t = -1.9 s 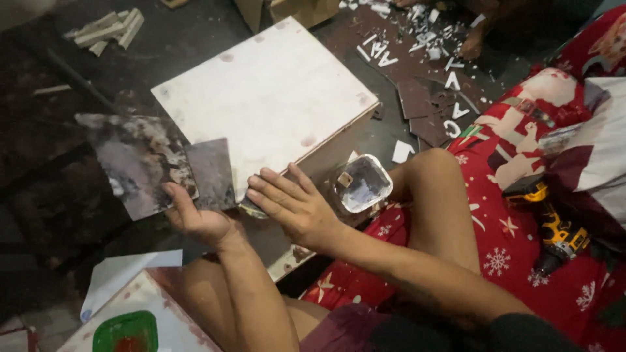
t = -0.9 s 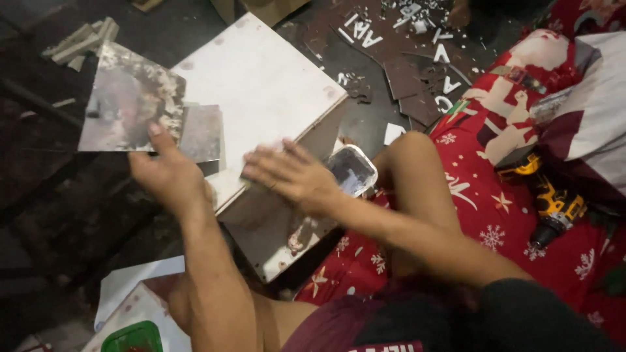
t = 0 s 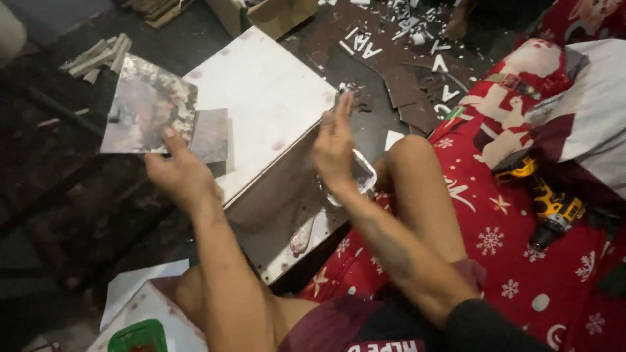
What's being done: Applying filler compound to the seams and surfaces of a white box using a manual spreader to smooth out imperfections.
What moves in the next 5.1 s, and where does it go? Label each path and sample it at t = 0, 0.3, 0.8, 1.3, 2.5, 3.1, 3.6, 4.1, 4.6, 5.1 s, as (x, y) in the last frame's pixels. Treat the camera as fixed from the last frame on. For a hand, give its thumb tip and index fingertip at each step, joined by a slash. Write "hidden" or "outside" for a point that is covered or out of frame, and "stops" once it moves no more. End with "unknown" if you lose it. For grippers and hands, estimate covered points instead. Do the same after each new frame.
folded black sandpaper: (339, 100) (300, 130) (339, 114) (305, 170) (315, 136) (321, 144) (321, 137) (324, 142) (327, 146) (329, 150)
left hand: (175, 133)/(168, 133) (171, 133)/(168, 131) (169, 133)/(166, 131) (166, 131)/(162, 129) (168, 132)/(162, 128) (167, 130)/(155, 124) (169, 133)/(160, 128) (166, 133)/(162, 131) (168, 131)/(159, 126) (170, 131)/(164, 127)
right hand: (328, 114)/(343, 92) (286, 152)/(300, 125) (339, 133)/(333, 105) (317, 190)/(301, 167) (309, 123)/(315, 125) (319, 130)/(313, 120) (309, 126)/(313, 130) (311, 124)/(315, 132) (312, 127)/(320, 132) (316, 125)/(317, 132)

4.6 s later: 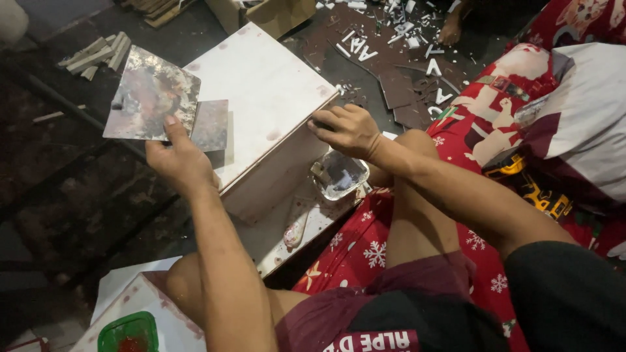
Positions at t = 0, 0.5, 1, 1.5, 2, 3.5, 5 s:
folded black sandpaper: (326, 143) (329, 147) (321, 147) (323, 138) hidden (323, 157) (345, 148)
right hand: (313, 123)/(320, 128) (316, 122)/(317, 130) (309, 127)/(313, 130) (318, 126)/(317, 125) (314, 129)/(322, 121) (317, 125)/(317, 123) (334, 124)/(336, 131)

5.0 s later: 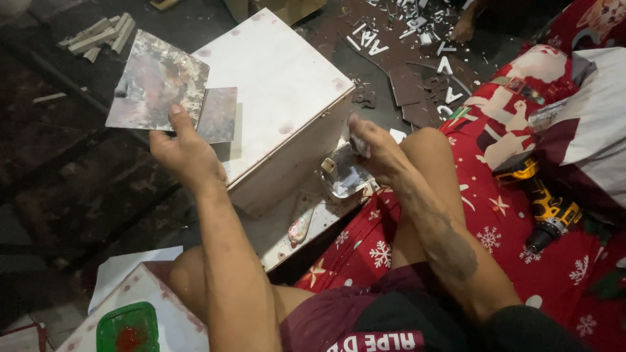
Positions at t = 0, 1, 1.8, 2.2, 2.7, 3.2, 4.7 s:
folded black sandpaper: (358, 143) (368, 117) (340, 116) (325, 133) (362, 120) (350, 119) (358, 121)
right hand: (350, 117)/(349, 125) (356, 114)/(370, 115) (324, 114)/(333, 121) (317, 125)/(327, 135) (336, 124)/(353, 111) (322, 118)/(332, 116) (335, 118)/(339, 119)

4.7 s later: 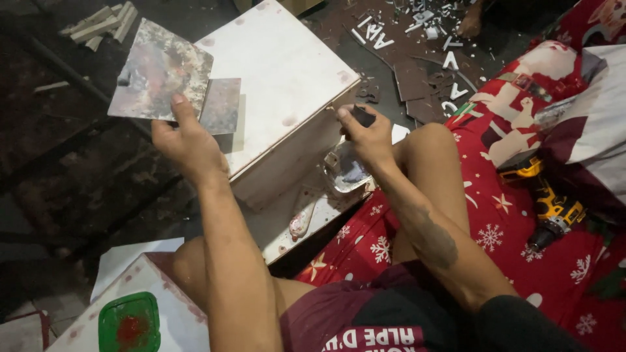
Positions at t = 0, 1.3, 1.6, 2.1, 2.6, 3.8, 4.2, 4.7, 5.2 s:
large stained metal plate: (160, 73) (92, 84) (13, 149) (294, 163) (396, 153) (365, 164) (371, 153) (384, 137) (393, 137)
small metal spreader: (221, 106) (183, 110) (133, 175) (304, 225) (307, 175) (325, 113) (323, 119) (321, 120) (320, 125)
folded black sandpaper: (361, 115) (296, 99) (241, 67) (247, 91) stops
left hand: (182, 100)/(177, 96) (137, 119)/(128, 116) (55, 185)/(73, 187) (287, 202)/(272, 223) (305, 189)/(285, 168) (319, 125)/(318, 121) (318, 131)/(315, 131) (317, 134)/(314, 135) (311, 140)/(314, 142)
right hand: (338, 112)/(341, 113) (279, 115)/(286, 69) (241, 88)/(232, 44) (348, 159)/(332, 143) (418, 123)/(407, 113) (337, 117)/(336, 121) (338, 121)/(347, 108) (370, 83)/(372, 77) (360, 75)/(366, 107)

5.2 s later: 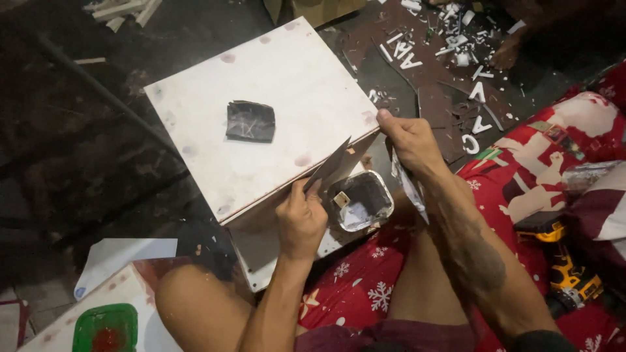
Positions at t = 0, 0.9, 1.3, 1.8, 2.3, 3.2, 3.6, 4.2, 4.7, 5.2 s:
large stained metal plate: (408, 186) (404, 188) (402, 187) (404, 189) (396, 195) (399, 195) (400, 195) (402, 195) stops
small metal spreader: (328, 168) (331, 165) (332, 163) (334, 144) (370, 147) (370, 150) (368, 155) (371, 155) stops
left hand: (316, 183)/(319, 185) (315, 182)/(317, 181) (320, 177)/(320, 174) (320, 170)/(317, 171) (339, 154)/(354, 136) (339, 150)/(351, 138) (340, 179)/(346, 157) (333, 175)/(343, 150) (337, 173)/(345, 153) (344, 166)/(350, 160)

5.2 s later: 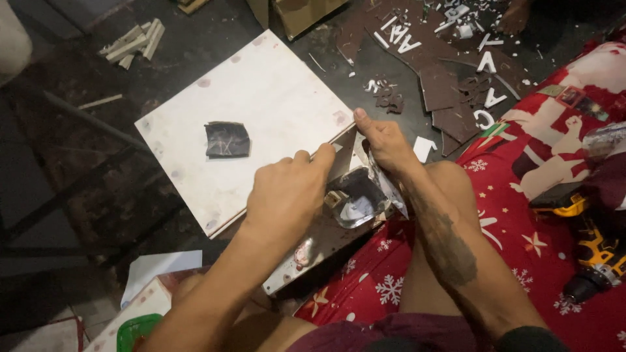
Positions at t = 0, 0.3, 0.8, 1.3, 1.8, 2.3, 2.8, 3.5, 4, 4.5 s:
large stained metal plate: (393, 190) (392, 191) (393, 190) (392, 194) (393, 192) (378, 221) (356, 222) (351, 214) (364, 216) (358, 216)
small metal spreader: (339, 158) (333, 166) (309, 179) (311, 180) (326, 174) (281, 203) (252, 208) (246, 212) (249, 223) (303, 178)
left hand: (311, 170)/(316, 163) (304, 186)/(306, 178) (296, 202)/(299, 187) (310, 192)/(317, 198) (320, 195)/(322, 190) (275, 232)/(263, 219) (259, 222)/(245, 197) (251, 221)/(240, 198) (261, 222)/(253, 204) (298, 196)/(300, 191)
right hand: (360, 114)/(364, 149) (361, 114)/(365, 151) (361, 116)/(368, 153) (365, 117)/(369, 155) (365, 120)/(369, 157) (365, 139)/(363, 152) (326, 152)/(327, 162) (325, 162)/(322, 162) (325, 160)/(331, 171) (322, 165)/(334, 174)

